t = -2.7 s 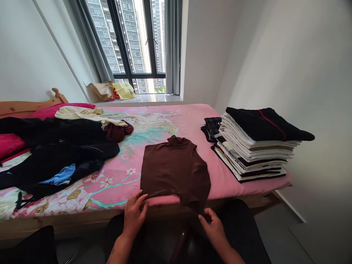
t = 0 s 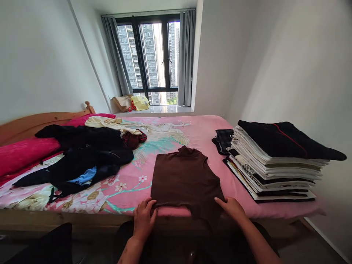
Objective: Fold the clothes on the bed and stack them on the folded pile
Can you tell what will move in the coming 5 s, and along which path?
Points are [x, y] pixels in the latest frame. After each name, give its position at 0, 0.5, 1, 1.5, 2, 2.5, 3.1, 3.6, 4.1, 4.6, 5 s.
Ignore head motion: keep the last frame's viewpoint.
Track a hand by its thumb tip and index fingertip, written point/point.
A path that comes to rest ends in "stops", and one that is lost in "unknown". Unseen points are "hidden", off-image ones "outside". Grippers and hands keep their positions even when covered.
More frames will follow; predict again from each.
brown short-sleeved shirt: [186, 182] [192, 195] [201, 208] [191, 191] [190, 191] [190, 195] [190, 195] [190, 194] [190, 195] [191, 190] [188, 175]
left hand: [154, 209]/[156, 201] [145, 207]/[146, 203] [133, 181]/[129, 175] [152, 194]/[149, 193] [159, 213]/[154, 217] [160, 215]/[155, 214] [160, 217]/[156, 216] [158, 218]/[153, 215] [154, 224]/[157, 207] [150, 216]/[160, 207] [161, 182]/[159, 188]

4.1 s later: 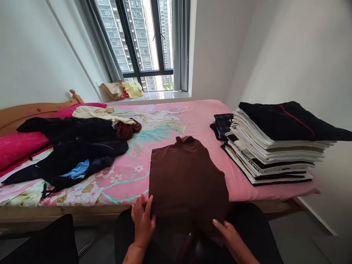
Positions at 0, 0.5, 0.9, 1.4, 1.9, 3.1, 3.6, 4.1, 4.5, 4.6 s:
brown short-sleeved shirt: [186, 183] [187, 179] [184, 163] stops
left hand: [150, 212]/[152, 196] [147, 206]/[156, 196] [156, 172]/[155, 178] [157, 177]/[156, 181] [159, 178]/[155, 184] [158, 177]/[156, 182] [157, 174]/[157, 181] [157, 175]/[157, 179] stops
right hand: [215, 218]/[208, 217] [218, 209]/[215, 218] [221, 150]/[217, 153] [222, 178]/[217, 170] [227, 177]/[225, 172] [218, 171]/[219, 173] [221, 171]/[221, 174] [228, 181]/[220, 171] [232, 181]/[224, 173] [228, 179]/[224, 172]

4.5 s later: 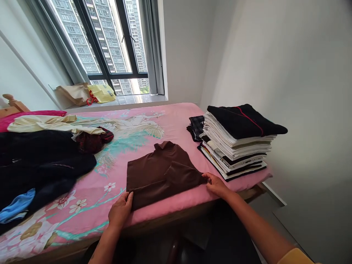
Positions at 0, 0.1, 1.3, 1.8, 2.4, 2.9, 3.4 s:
brown short-sleeved shirt: [162, 175] [162, 176] [163, 176] [162, 177] [160, 180] [168, 190] [168, 189]
left hand: [132, 193]/[132, 197] [132, 193]/[132, 195] [137, 197]/[140, 189] [133, 196]/[136, 193] [130, 211]/[134, 210] [133, 242]/[131, 244] [134, 236]/[135, 233]
right hand: [207, 184]/[200, 176] [204, 182]/[200, 175] [182, 190]/[181, 178] [171, 180]/[168, 180] [183, 196]/[179, 199] [194, 232]/[192, 224] [193, 226]/[191, 221]

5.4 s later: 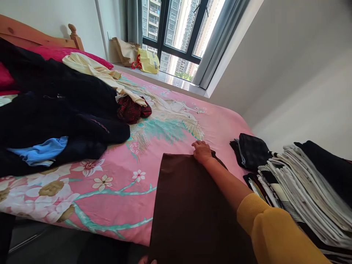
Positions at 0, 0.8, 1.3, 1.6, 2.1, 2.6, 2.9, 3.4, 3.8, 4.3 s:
brown short-sleeved shirt: [198, 216] [170, 211] outside outside outside [287, 218] [304, 217] [286, 209] [273, 203] [276, 193]
right hand: [194, 150]/[192, 147] [163, 152]/[164, 151] [175, 187]/[175, 175] [261, 231]/[257, 222] [216, 192]/[212, 181] [216, 169]/[214, 163] [214, 156]/[214, 152] unknown

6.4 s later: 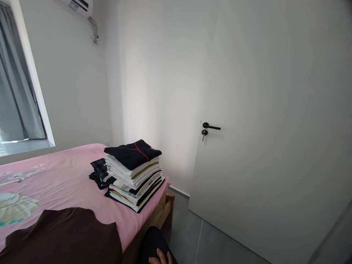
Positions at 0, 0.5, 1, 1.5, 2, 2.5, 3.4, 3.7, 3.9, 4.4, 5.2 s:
brown short-sleeved shirt: [63, 242] [63, 242] [63, 242] outside hidden outside outside outside outside outside outside

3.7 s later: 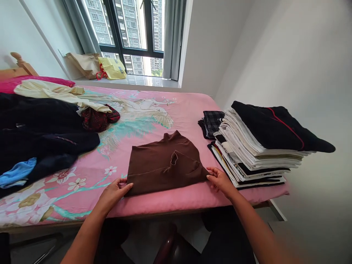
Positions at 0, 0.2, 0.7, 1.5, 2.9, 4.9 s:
brown short-sleeved shirt: [167, 166] [170, 169] [172, 178] [184, 172] [181, 176] [171, 171]
left hand: [132, 183]/[128, 182] [134, 186]/[130, 187] [133, 188]/[129, 180] [176, 165]/[174, 163] [180, 191]/[182, 183] unknown
right hand: [207, 176]/[206, 170] [207, 179]/[206, 176] [208, 180]/[207, 177] [207, 176]/[207, 176] [214, 180]/[210, 175] [215, 182]/[213, 176]

